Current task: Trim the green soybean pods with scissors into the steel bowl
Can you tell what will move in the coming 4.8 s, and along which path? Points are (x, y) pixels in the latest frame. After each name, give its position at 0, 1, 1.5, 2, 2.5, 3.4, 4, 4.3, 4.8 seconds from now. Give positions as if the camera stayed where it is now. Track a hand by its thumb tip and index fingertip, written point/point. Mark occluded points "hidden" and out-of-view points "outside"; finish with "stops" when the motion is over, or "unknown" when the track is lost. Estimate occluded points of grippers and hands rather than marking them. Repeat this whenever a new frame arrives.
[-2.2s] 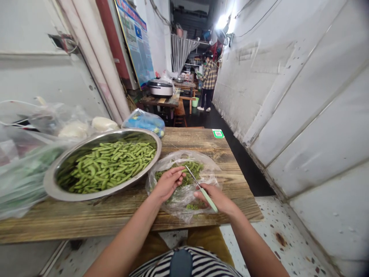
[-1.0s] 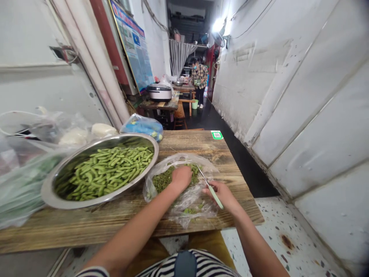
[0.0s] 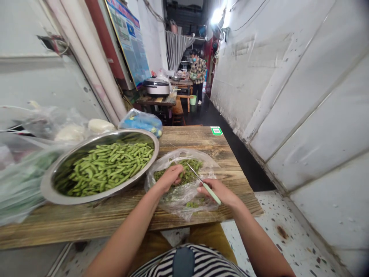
left hand: (186, 170)/(182, 173) (188, 168)/(184, 169) (186, 168)/(182, 170) (187, 169)/(182, 172) (129, 150)/(124, 153) (189, 165)/(190, 163) (188, 174)/(187, 178) (188, 174)/(185, 175) (188, 172)/(182, 173)

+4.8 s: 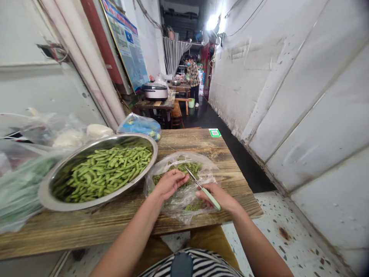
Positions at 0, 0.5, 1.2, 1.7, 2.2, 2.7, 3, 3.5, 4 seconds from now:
scissors with pale green handles: (203, 189) (203, 189) (215, 184) (212, 185) (205, 188) (208, 188) (208, 188) (212, 185) (215, 184)
left hand: (187, 175)/(181, 176) (189, 177)/(184, 178) (197, 170)/(195, 169) (196, 169)/(192, 176) (194, 175)/(190, 183) (191, 170)/(187, 174) (193, 171)/(188, 175) (179, 171)/(176, 175) unknown
right hand: (194, 195)/(199, 197) (195, 195)/(198, 196) (207, 186)/(212, 189) (206, 190)/(209, 190) (199, 194)/(204, 194) (200, 193)/(203, 193) (200, 193)/(203, 195) (203, 189)/(210, 192) (208, 188)/(211, 190)

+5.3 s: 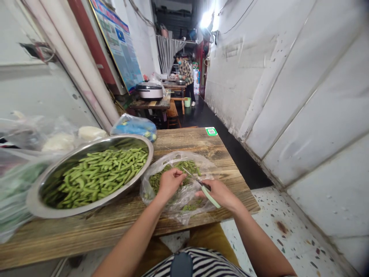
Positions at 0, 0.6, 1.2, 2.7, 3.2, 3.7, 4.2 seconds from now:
scissors with pale green handles: (203, 187) (201, 186) (200, 191) (205, 186) (216, 184) (213, 184) (206, 191)
left hand: (187, 175)/(183, 177) (189, 176)/(185, 178) (180, 169)/(177, 172) unknown
right hand: (196, 192)/(201, 191) (193, 195)/(199, 194) (192, 198)/(195, 196) (196, 191)/(203, 194) (207, 184)/(214, 192) (203, 185)/(210, 192) (199, 191)/(207, 203)

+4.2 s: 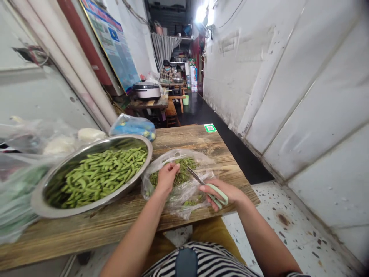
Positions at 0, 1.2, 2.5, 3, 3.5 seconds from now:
scissors with pale green handles: (206, 186) (203, 182) (209, 177) (215, 179) (206, 183)
left hand: (180, 164)/(178, 166) (184, 171)/(181, 171) (186, 167)/(184, 163) (192, 167)/(192, 168) (189, 172)/(189, 173)
right hand: (199, 187)/(207, 198) (197, 188)/(205, 188) (202, 182)/(206, 184) (208, 182)/(210, 183) (200, 189)/(205, 187)

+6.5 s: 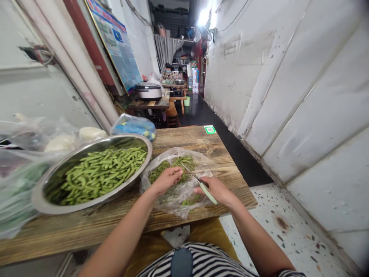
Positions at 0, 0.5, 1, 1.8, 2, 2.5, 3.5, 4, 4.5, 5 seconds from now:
scissors with pale green handles: (200, 183) (200, 185) (200, 187) (210, 181) (211, 182) (206, 182) (199, 185) (205, 187) (198, 189) (197, 188)
left hand: (187, 172)/(184, 176) (184, 173)/(182, 175) (185, 172)/(181, 172) (186, 161)/(187, 161) (185, 163)/(187, 162) (187, 169)/(186, 171) (184, 174)/(183, 172) (180, 169)/(178, 170) (179, 171)/(176, 170) (182, 172)/(177, 171)
right hand: (195, 190)/(201, 190) (193, 189)/(202, 190) (192, 192)/(200, 196) (203, 185)/(207, 188) (204, 185)/(207, 188) (201, 188)/(206, 186) (192, 190)/(201, 193) (197, 191)/(201, 195) (190, 194)/(198, 200) (187, 194)/(197, 198)

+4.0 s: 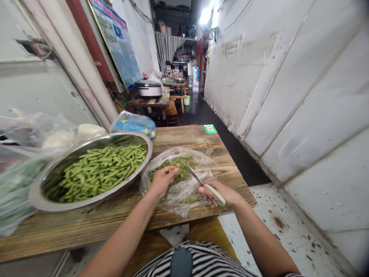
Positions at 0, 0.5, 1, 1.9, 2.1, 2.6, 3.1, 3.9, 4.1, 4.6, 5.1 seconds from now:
scissors with pale green handles: (205, 186) (198, 188) (197, 187) (196, 187) (198, 183) (197, 187) (197, 184) (203, 183) stops
small handful of green soybean pods: (171, 170) (169, 172) (172, 172) (173, 173) (172, 172) (173, 176) (176, 174) (151, 174) (103, 155) hidden hidden
left hand: (180, 168)/(178, 169) (179, 170)/(176, 169) (182, 171)/(177, 170) (182, 171)/(178, 169) (180, 169)/(176, 168) (175, 169)/(174, 167) (180, 170)/(176, 170) (155, 166)/(155, 160) (103, 143)/(104, 143) (113, 153)/(114, 149) (126, 142)/(121, 143)
right hand: (197, 190)/(201, 194) (191, 193)/(198, 199) (188, 193)/(197, 197) (186, 194)/(197, 196) (189, 187)/(197, 190) (188, 193)/(197, 193) (187, 189)/(194, 191) (194, 187)/(198, 190) stops

